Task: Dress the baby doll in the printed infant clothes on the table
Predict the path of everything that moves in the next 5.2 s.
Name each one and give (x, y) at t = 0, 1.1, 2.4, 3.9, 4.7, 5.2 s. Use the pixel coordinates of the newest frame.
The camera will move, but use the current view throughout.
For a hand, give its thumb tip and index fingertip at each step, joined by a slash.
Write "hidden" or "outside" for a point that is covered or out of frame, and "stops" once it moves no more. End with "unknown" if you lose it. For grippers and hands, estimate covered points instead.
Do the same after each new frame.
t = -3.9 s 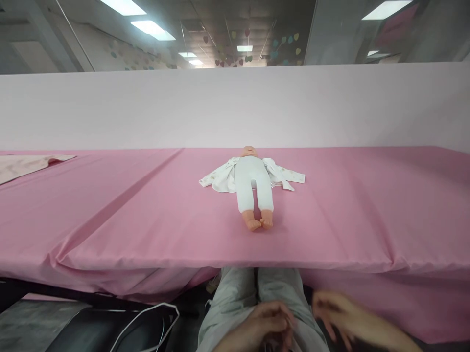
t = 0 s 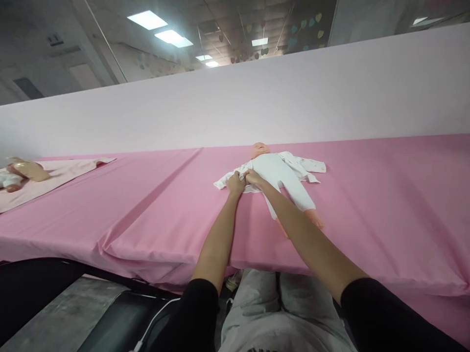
baby doll with white body: (276, 174) (278, 175) (292, 172) (284, 176) (273, 176) (275, 176)
white printed infant shirt: (242, 177) (243, 175) (266, 180) (254, 184) (240, 185) (241, 186)
left hand: (244, 178)/(241, 177) (240, 178)/(234, 175) (235, 184)/(236, 175) (228, 179)/(227, 174) (261, 173)/(260, 174) (267, 178)/(263, 177)
right hand: (247, 180)/(244, 175) (245, 181)/(246, 177) (247, 171)/(253, 171) (296, 164)/(297, 167) (288, 166)/(284, 165) (288, 173)/(288, 166)

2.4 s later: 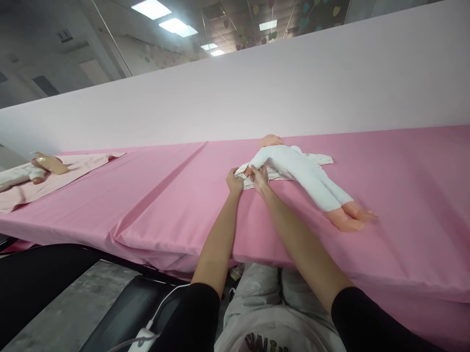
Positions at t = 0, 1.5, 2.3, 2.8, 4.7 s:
baby doll with white body: (297, 167) (290, 170) (277, 171) (278, 172) hidden
white printed infant shirt: (270, 175) (258, 179) (243, 179) (245, 180) (282, 175)
left hand: (239, 179)/(240, 169) (231, 173)/(231, 168) (265, 167)/(264, 168) (271, 173)/(267, 172) unknown
right hand: (251, 165)/(257, 165) (302, 159)/(304, 161) (294, 160)/(289, 159) (294, 168)/(294, 160) (295, 169)/(298, 172)

